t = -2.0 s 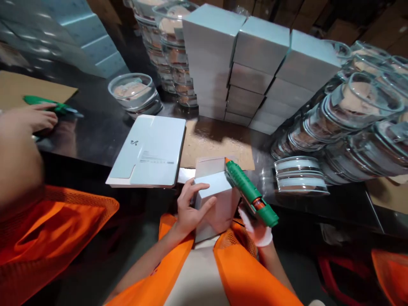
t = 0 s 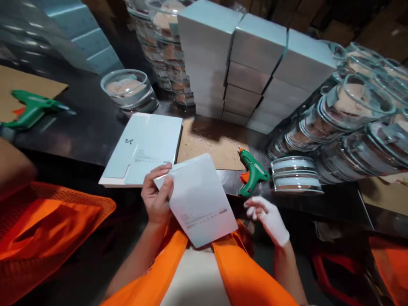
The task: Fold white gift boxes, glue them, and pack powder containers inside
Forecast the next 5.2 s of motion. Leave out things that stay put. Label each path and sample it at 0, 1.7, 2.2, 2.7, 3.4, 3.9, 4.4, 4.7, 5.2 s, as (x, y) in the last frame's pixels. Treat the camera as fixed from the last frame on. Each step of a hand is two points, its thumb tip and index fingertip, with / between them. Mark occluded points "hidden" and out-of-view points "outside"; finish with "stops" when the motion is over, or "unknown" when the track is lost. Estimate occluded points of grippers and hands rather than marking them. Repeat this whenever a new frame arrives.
white gift box: (199, 201) (190, 200) (207, 189) (224, 177) (218, 177) (208, 191) (218, 194) (217, 195) (216, 197)
green hot glue gun: (254, 171) (254, 171) (254, 171) (254, 171) (254, 169) (287, 182) (241, 205) (250, 199) (271, 190)
round clear powder container: (294, 167) (318, 196) (273, 189) (222, 182) hidden hidden hidden hidden hidden
left hand: (175, 176)/(172, 173) (191, 194)/(187, 172) unknown
right hand: (248, 210)/(242, 200) (316, 196)/(340, 180) unknown

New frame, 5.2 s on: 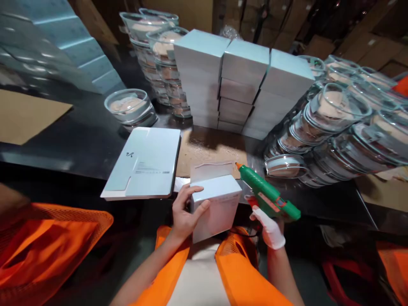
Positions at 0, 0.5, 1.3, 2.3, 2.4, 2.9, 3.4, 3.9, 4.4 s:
white gift box: (215, 204) (209, 208) (209, 216) (214, 215) (214, 206) (249, 172) (301, 50) stops
green hot glue gun: (268, 194) (250, 178) stops
white gift box: (144, 162) (144, 162) (144, 162) (144, 162) (144, 162) (144, 162) (144, 162) (145, 163) (195, 205)
left hand: (206, 199)/(202, 191) (195, 197)/(191, 189) (200, 201)/(202, 200) (209, 193)/(207, 190) (201, 184)/(199, 183) (190, 193)/(159, 166) (172, 190)/(144, 172) (151, 156)/(130, 151) (186, 200)/(191, 191)
right hand: (252, 203)/(251, 203) (253, 175)/(252, 187) (226, 210)/(212, 200) (230, 199)/(220, 187) (232, 202)/(232, 183) (257, 198)/(263, 187) (296, 56)/(316, 35) (233, 191)/(228, 183) (231, 186)/(227, 177)

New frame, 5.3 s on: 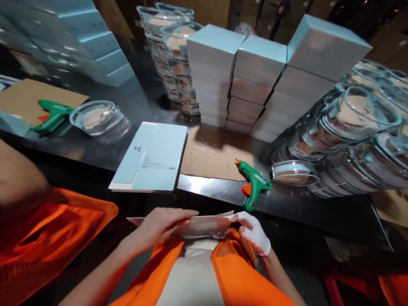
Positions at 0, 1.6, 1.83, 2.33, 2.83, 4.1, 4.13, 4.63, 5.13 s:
green hot glue gun: (254, 181) (254, 181) (254, 181) (257, 183) (246, 217) (253, 186) (254, 185) stops
white gift box: (198, 226) hidden (214, 210) (204, 206) (213, 203) (209, 213) (209, 213) (211, 223) (208, 218)

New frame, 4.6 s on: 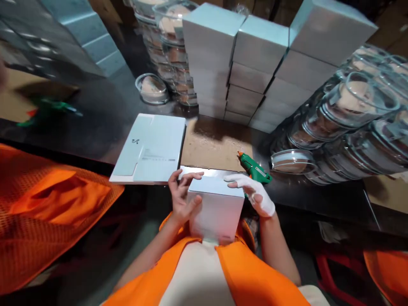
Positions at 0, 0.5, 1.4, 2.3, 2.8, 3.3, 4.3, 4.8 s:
green hot glue gun: (255, 168) (255, 168) (255, 168) (255, 168) (255, 168) (255, 168) (268, 176) (260, 184)
white gift box: (215, 208) (212, 205) (224, 206) (231, 187) (228, 181) (225, 176) (206, 188) (221, 188)
round clear powder container: (293, 162) (293, 162) (293, 162) (309, 175) (264, 177) (226, 179) hidden hidden
left hand: (202, 198)/(191, 175) (200, 191)/(200, 188) (224, 219)/(225, 184) (219, 221)/(223, 164) unknown
right hand: (250, 195)/(229, 183) (236, 203)/(236, 175) (260, 199)/(253, 192) (377, 146)/(337, 138) (280, 223)/(257, 164) (246, 188)/(240, 176) (259, 186)/(258, 192) unknown

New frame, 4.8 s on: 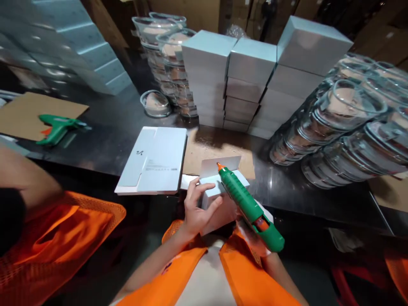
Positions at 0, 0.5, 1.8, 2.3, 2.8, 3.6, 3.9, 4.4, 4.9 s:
green hot glue gun: (258, 190) (250, 200) (250, 197) (254, 183) (257, 173) stops
white gift box: (221, 196) (219, 197) (216, 200) (216, 203) (213, 203) (214, 208) (215, 209) (208, 191) (262, 25)
left hand: (217, 197)/(213, 188) (216, 198)/(210, 190) (212, 198)/(207, 191) (207, 197)/(201, 189) (203, 197)/(197, 188) (210, 197)/(206, 194) (208, 194)/(204, 192) (192, 168)/(186, 167) (174, 177)/(185, 177)

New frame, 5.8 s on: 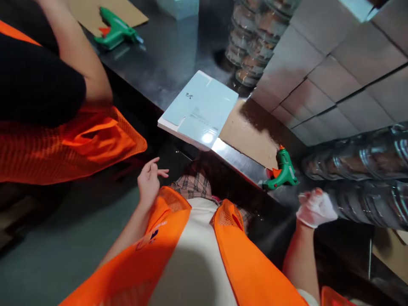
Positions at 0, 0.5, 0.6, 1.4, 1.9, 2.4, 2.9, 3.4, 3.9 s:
green hot glue gun: (284, 170) (284, 170) (284, 170) (284, 170) (284, 170) (284, 170) (285, 175) (282, 182) (260, 170)
translucent glue stick: hidden hidden hidden hidden hidden (243, 207) (294, 231) (291, 218) (272, 215)
left hand: (157, 161)/(163, 159) (176, 170)/(177, 166) unknown

